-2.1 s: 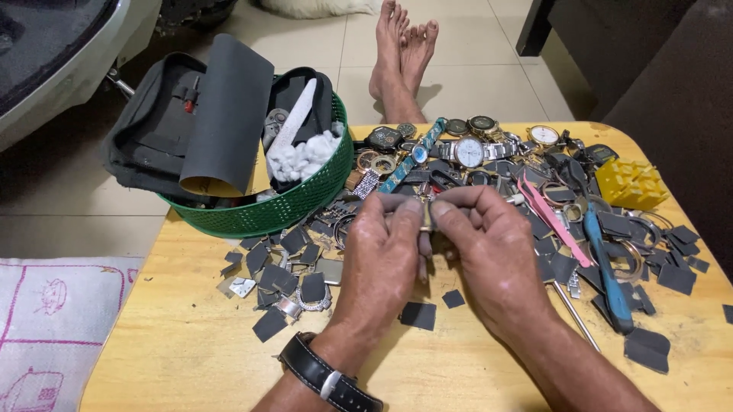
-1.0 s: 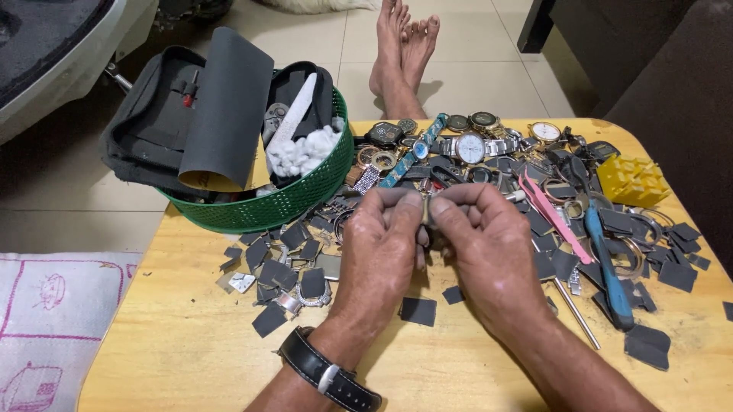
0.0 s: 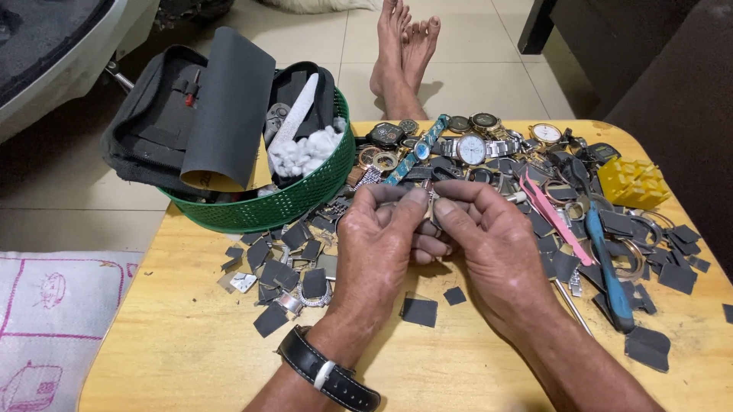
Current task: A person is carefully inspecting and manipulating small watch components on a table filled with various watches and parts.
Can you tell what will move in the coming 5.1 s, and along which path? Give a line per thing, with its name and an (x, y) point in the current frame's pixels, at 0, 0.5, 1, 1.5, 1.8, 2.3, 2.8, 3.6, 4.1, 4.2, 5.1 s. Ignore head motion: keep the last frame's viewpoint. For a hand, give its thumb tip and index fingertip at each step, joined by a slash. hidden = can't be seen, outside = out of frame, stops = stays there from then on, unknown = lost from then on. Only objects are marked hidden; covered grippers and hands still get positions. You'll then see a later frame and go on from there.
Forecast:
small round metal watch case: (431, 208) (426, 206) (415, 204) (426, 213) (431, 217) (425, 212) (440, 224) (424, 213) (428, 211) stops
left hand: (420, 201)/(413, 195) (417, 198)/(414, 199) (400, 193)/(412, 194) (416, 204)/(423, 203) (422, 206)/(433, 209) (415, 202)/(428, 203) (433, 212)/(443, 221) (419, 203)/(417, 200) (421, 209)/(424, 202) (420, 209)/(429, 202) (425, 201)/(425, 198)
right hand: (447, 211)/(438, 187) (459, 197)/(449, 194) (454, 205)/(446, 183) (445, 214)/(444, 190) (443, 209)/(441, 194) (442, 211)/(438, 199) (447, 206)/(443, 200) (437, 213)/(438, 203) (443, 209)/(443, 197) (447, 204)/(449, 191) (441, 212)/(439, 198)

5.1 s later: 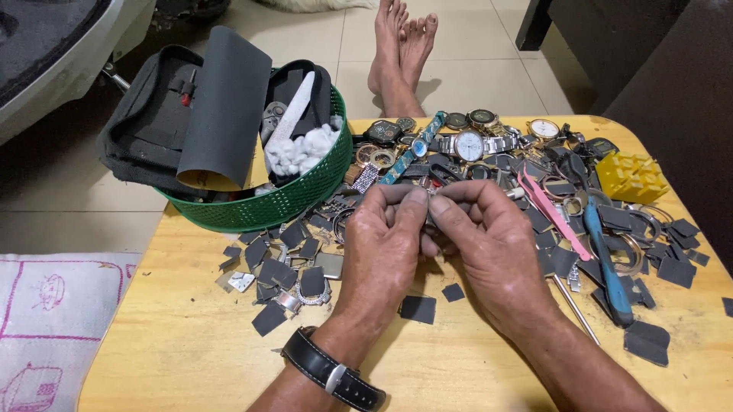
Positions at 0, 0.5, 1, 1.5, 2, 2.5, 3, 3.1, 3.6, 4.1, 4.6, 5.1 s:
small folded sandpaper piece: hidden hidden hidden hidden (447, 188) hidden hidden hidden (449, 200) (439, 201) (435, 205) (439, 210)
left hand: (424, 200)/(425, 197) (425, 205)/(432, 199) (426, 206)/(431, 203) (416, 204)/(430, 200) (425, 205)/(443, 197) (411, 202)/(411, 193) (417, 202)/(437, 204) (416, 197)/(434, 195) (429, 204)/(435, 199) (430, 208)/(434, 206) (426, 213)/(433, 205) (416, 203)/(428, 201)
right hand: (441, 211)/(438, 198) (447, 204)/(447, 185) (454, 199)/(451, 186) (441, 211)/(443, 184) (455, 194)/(452, 179) (433, 211)/(433, 189) (444, 200)/(448, 182) (439, 208)/(446, 185) (459, 203)/(460, 178) (449, 212)/(438, 195) stops

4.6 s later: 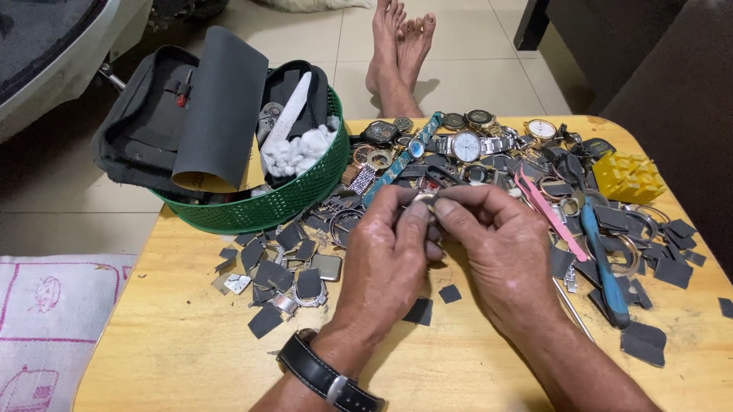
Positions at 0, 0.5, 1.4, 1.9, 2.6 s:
small round metal watch case: (424, 203) (422, 203) (426, 207) (438, 223) (424, 209)
left hand: (425, 213)/(432, 205) (415, 203)/(426, 201) (418, 200)/(431, 215) (433, 219)/(437, 236) (414, 205)/(431, 198)
right hand: (445, 215)/(443, 199) (447, 213)/(442, 197) (450, 209)/(447, 189) (452, 207)/(454, 186) (444, 213)/(439, 193)

